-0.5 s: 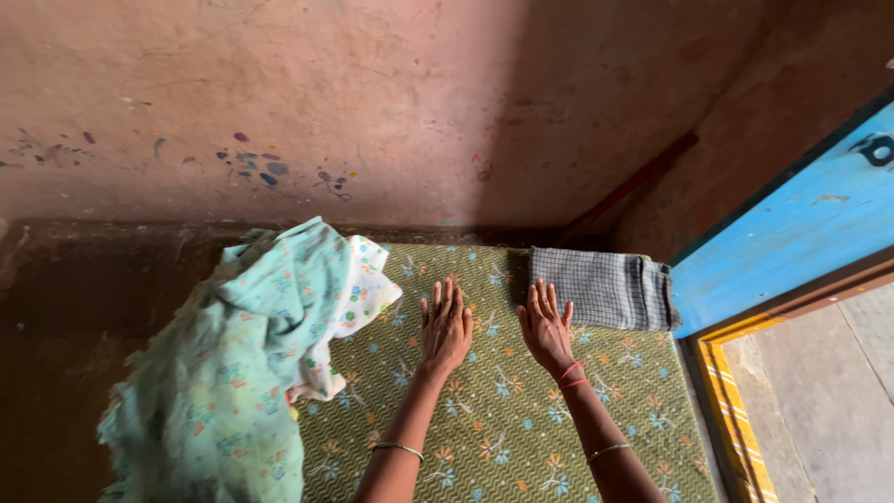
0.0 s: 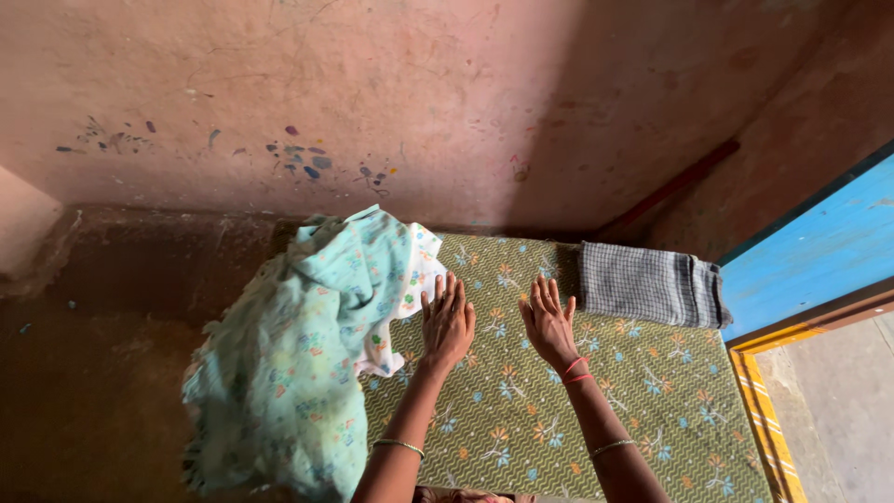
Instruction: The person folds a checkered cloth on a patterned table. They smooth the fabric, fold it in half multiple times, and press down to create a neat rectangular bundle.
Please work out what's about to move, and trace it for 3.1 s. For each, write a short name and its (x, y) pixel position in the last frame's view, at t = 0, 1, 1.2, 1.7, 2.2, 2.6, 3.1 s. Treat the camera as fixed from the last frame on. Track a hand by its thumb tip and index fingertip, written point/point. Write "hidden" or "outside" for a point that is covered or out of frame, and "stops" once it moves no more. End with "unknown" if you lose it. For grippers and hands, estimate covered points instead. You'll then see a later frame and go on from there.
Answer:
left hand: (469, 306)/(458, 280) (409, 305)/(391, 284) (400, 300)/(381, 278) (324, 295)/(307, 272) (305, 297)/(292, 277) (310, 299)/(297, 280) (322, 290)/(312, 272)
right hand: (522, 306)/(535, 282) (470, 286)/(475, 259) (466, 286)/(471, 257) (426, 281)/(433, 253) (408, 286)/(417, 259) (395, 270)/(397, 241) (373, 274)/(363, 248)

